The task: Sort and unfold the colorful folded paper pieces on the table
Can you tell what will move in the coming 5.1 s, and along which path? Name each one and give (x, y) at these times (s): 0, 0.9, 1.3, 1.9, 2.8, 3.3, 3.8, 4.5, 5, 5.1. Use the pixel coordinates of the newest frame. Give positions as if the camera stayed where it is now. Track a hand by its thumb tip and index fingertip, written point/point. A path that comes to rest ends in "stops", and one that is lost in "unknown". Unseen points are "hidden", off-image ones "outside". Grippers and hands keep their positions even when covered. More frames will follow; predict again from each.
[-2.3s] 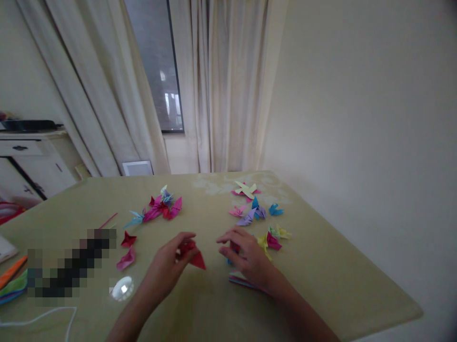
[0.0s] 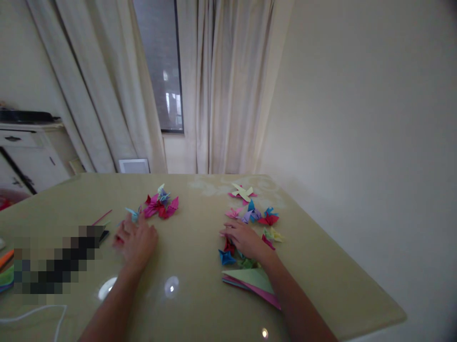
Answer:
pink paper star: (228, 233) (236, 237) (241, 240) stops
red paper star: (119, 241) (221, 242) (231, 230) hidden hidden (256, 236) (256, 236) hidden hidden hidden
magenta paper crane: (171, 207) (171, 207) (171, 207) (178, 215) (230, 234) (250, 213) (253, 223) stops
red paper star: (162, 212) (162, 212) (162, 212) (162, 212) (162, 212) (179, 216) (194, 220) (241, 222) (237, 224) (237, 224)
left hand: (153, 227)/(149, 216) (217, 242)/(216, 233) (196, 230)/(200, 222) (180, 217)/(179, 214) (224, 238)/(225, 228) (184, 220)/(182, 212) (193, 224)/(194, 216) (177, 218)/(173, 210) (167, 211)/(161, 207) (167, 212)/(163, 209)
right hand: (229, 235)/(220, 235) (227, 243)/(226, 237) (239, 229)/(238, 232) (257, 223)/(256, 225) (233, 232)/(231, 227) (261, 210)/(258, 212) unknown

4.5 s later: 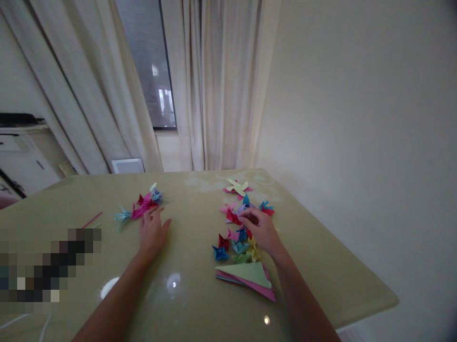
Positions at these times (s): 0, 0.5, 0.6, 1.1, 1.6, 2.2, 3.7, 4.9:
red paper star: (233, 218) (230, 219) (230, 220) (227, 230) (224, 233) stops
red paper star: hidden hidden hidden (193, 216) (223, 226) (235, 229) stops
magenta paper crane: (140, 212) (140, 212) (140, 212) (140, 212) (140, 212) (143, 214) (267, 208) (283, 209)
light blue paper crane: (123, 216) (123, 216) (123, 216) (123, 216) (123, 216) (123, 216) (134, 217) (230, 218)
left hand: (170, 217)/(166, 208) (160, 210)/(154, 206) (160, 210)/(156, 208) (186, 217)/(187, 217) (195, 220)/(196, 212) (144, 215)/(143, 214) (139, 218)/(129, 212) (170, 215)/(165, 206)
right hand: (238, 217)/(238, 219) (236, 221)/(234, 222) (238, 221)/(235, 221) (235, 228)/(229, 227) (230, 225)/(227, 225) (238, 219)/(241, 228) (273, 201)/(279, 199) (235, 218)/(236, 217)

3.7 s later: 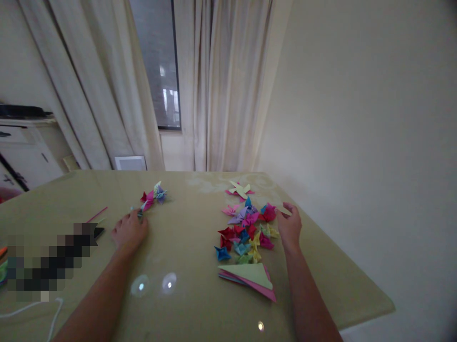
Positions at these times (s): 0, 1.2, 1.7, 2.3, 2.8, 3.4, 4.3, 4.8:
magenta paper crane: (271, 211) (285, 213) stops
light blue paper crane: (139, 214) (236, 218) (243, 205) (220, 216) stops
magenta paper crane: (149, 199) (149, 199) (157, 199) (190, 216) (219, 230) (226, 229) (236, 219) (237, 213)
left hand: (144, 216)/(134, 209) (174, 214)/(169, 204) (164, 209)/(162, 204) (191, 212)/(187, 218) (220, 248)/(223, 252) (217, 232)/(218, 224) (176, 209)/(175, 203) (161, 206)/(154, 207)
right hand: (276, 205)/(281, 203) (239, 220)/(239, 219) (247, 211)/(248, 210) (237, 218)/(236, 216) (224, 235)/(220, 234) (230, 227)/(227, 227) (242, 219)/(242, 219) (248, 210)/(248, 208)

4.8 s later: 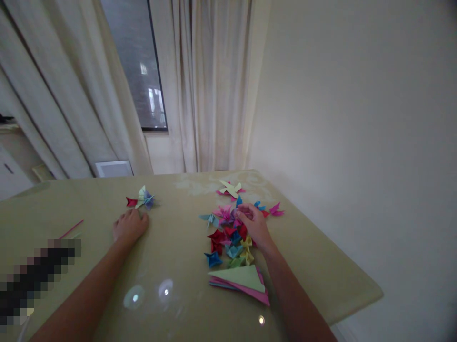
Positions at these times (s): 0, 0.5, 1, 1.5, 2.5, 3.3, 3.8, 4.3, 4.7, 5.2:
red paper star: (131, 202) (131, 202) (135, 210) (155, 208) (225, 221) (227, 232) stops
pale green paper crane: (141, 196) (141, 196) (141, 196) (141, 196) (141, 196) (147, 204) (158, 205) (219, 232) (242, 203) (227, 212)
light blue paper crane: (149, 200) (149, 200) (149, 200) (149, 200) (149, 200) (149, 200) (149, 200) (149, 200) (149, 200) (175, 219)
left hand: (145, 213)/(139, 215) (146, 206)/(134, 198) (142, 210)/(132, 202) (157, 214)/(157, 205) (153, 216)/(148, 209) (154, 214)/(152, 211) (159, 210)/(158, 211) (206, 226)/(209, 225) (164, 218)/(166, 206) (178, 220)/(180, 216)
right hand: (237, 211)/(238, 209) (234, 214)/(234, 214) (233, 216)/(231, 216) (229, 219)/(228, 219) (233, 223)/(234, 223) (229, 223)/(231, 228) (225, 225)/(225, 230) (226, 224)/(223, 227) (246, 210)/(245, 200) (230, 220)/(227, 216)

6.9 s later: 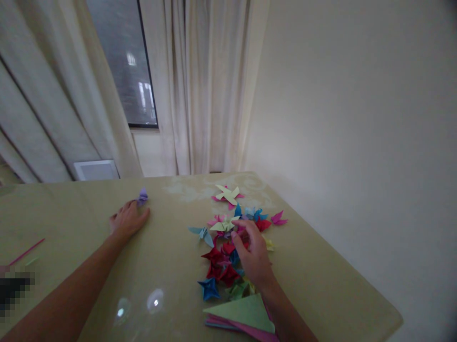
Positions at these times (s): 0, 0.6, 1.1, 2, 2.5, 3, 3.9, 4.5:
lavender paper crane: (143, 198) (153, 195) (156, 192) (164, 223) (210, 267) (256, 220) (242, 224) (242, 224)
left hand: (148, 207)/(140, 201) (152, 211)/(156, 200) (156, 204)/(160, 194) (167, 252)/(169, 228) (195, 299)/(214, 279) (200, 287)/(207, 258) (224, 326)/(231, 317) (224, 336)/(231, 328)
right hand: (235, 232)/(232, 223) (233, 234)/(227, 232) (230, 236)/(225, 235) (239, 231)/(235, 228) (209, 286)/(203, 259) (245, 222)/(251, 226) (249, 224)/(250, 240) (229, 240)/(227, 252)

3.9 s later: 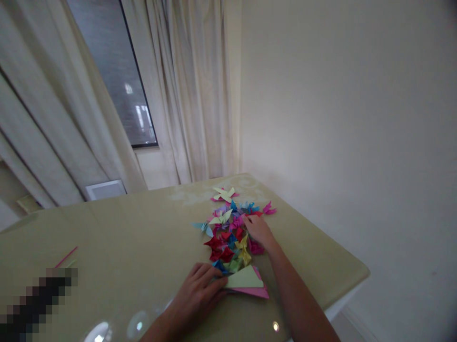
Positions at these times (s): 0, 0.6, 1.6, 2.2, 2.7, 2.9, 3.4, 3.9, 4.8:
magenta paper crane: (268, 209) (268, 209) (266, 209) (265, 209) (256, 208) stops
light blue paper crane: (204, 227) (204, 227) (206, 226) (205, 223) (196, 223) stops
pale green paper crane: (221, 218) (221, 218) (221, 218) (216, 217) (209, 222) stops
dark blue paper star: (219, 266) (219, 266) (219, 266) (219, 266) (219, 266) (209, 273) hidden hidden hidden
left hand: (224, 288)/(228, 281) (225, 295)/(229, 290) (210, 222)/(211, 209) (211, 225)/(214, 207) (202, 241)/(209, 229) (222, 279)/(223, 240) (233, 282)/(231, 240) (232, 266)/(229, 232) (221, 271)/(220, 233)
right hand: (242, 215)/(244, 228) (224, 227)/(225, 238) (270, 202)/(277, 197) (263, 206)/(267, 201) (243, 212)/(240, 213) (229, 250)/(224, 230) (243, 266)/(229, 227) (244, 258)/(232, 226) (233, 269)/(221, 232)

